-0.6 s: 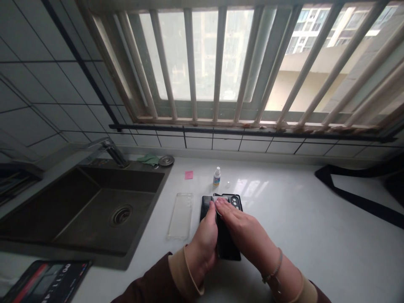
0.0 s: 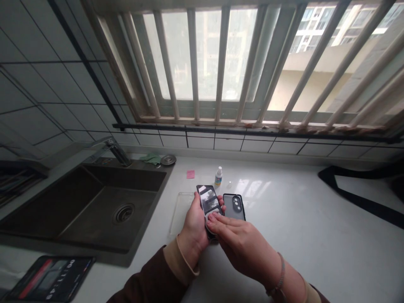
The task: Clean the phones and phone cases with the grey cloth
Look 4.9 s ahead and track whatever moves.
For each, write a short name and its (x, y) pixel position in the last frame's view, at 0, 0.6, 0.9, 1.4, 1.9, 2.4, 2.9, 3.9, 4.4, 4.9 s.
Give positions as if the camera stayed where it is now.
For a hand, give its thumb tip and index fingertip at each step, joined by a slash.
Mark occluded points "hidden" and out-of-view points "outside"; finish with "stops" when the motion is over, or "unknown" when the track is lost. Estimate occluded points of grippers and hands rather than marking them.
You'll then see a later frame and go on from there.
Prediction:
black smartphone: (210, 208) (206, 204) (206, 203) (214, 211) (226, 235) (218, 217) (221, 225) (214, 213) (219, 225) (216, 214)
grey cloth: (210, 221) (207, 218) (206, 216) (238, 218) (229, 202) (219, 230) (244, 241) (219, 230) (253, 204) (229, 204)
left hand: (199, 193)/(218, 196) (193, 191)/(214, 192) (192, 191)/(212, 190) (204, 190)/(223, 194) (224, 203)/(240, 208) (215, 196)/(236, 206) (219, 199)/(238, 211) (211, 194)/(230, 202) (218, 198)/(234, 210) (211, 195)/(224, 201)
right hand: (221, 236)/(206, 225) (217, 235)/(203, 226) (219, 234)/(204, 225) (242, 207)/(230, 206) (241, 213)/(227, 202) (236, 249)/(214, 245) (242, 226)/(231, 230) (238, 246)/(219, 241) (259, 199)/(249, 197) (236, 216)/(225, 202)

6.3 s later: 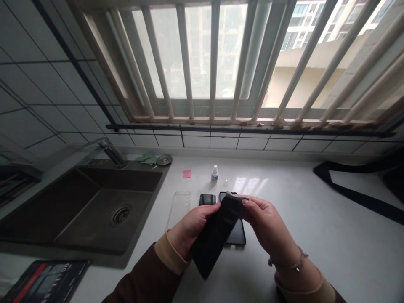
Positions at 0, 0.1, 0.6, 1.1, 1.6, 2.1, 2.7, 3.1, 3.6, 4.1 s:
black smartphone: (216, 234) (215, 231) (207, 210) (197, 199) (209, 208) (225, 236) (217, 232) (214, 213) (206, 206) (204, 204)
grey cloth: (237, 205) (239, 205) (217, 211) (213, 220) (241, 206) (233, 200) (217, 211) (212, 219) (206, 231) (223, 225)
left hand: (222, 206)/(230, 212) (220, 204)/(228, 209) (204, 192)/(216, 196) (187, 189)/(202, 183) (201, 188)/(219, 194) (225, 206)/(244, 231) (213, 195)/(238, 209) (214, 197)/(226, 212) (196, 193)/(215, 201) (194, 190)/(213, 189)
right hand: (242, 199)/(231, 196) (245, 197)/(233, 195) (229, 226)/(214, 211) (228, 237)/(209, 222) (249, 198)/(236, 195) (240, 206)/(231, 196) (226, 232)/(211, 226) (224, 245)/(204, 240) (222, 247)/(204, 247) (231, 234)/(217, 236)

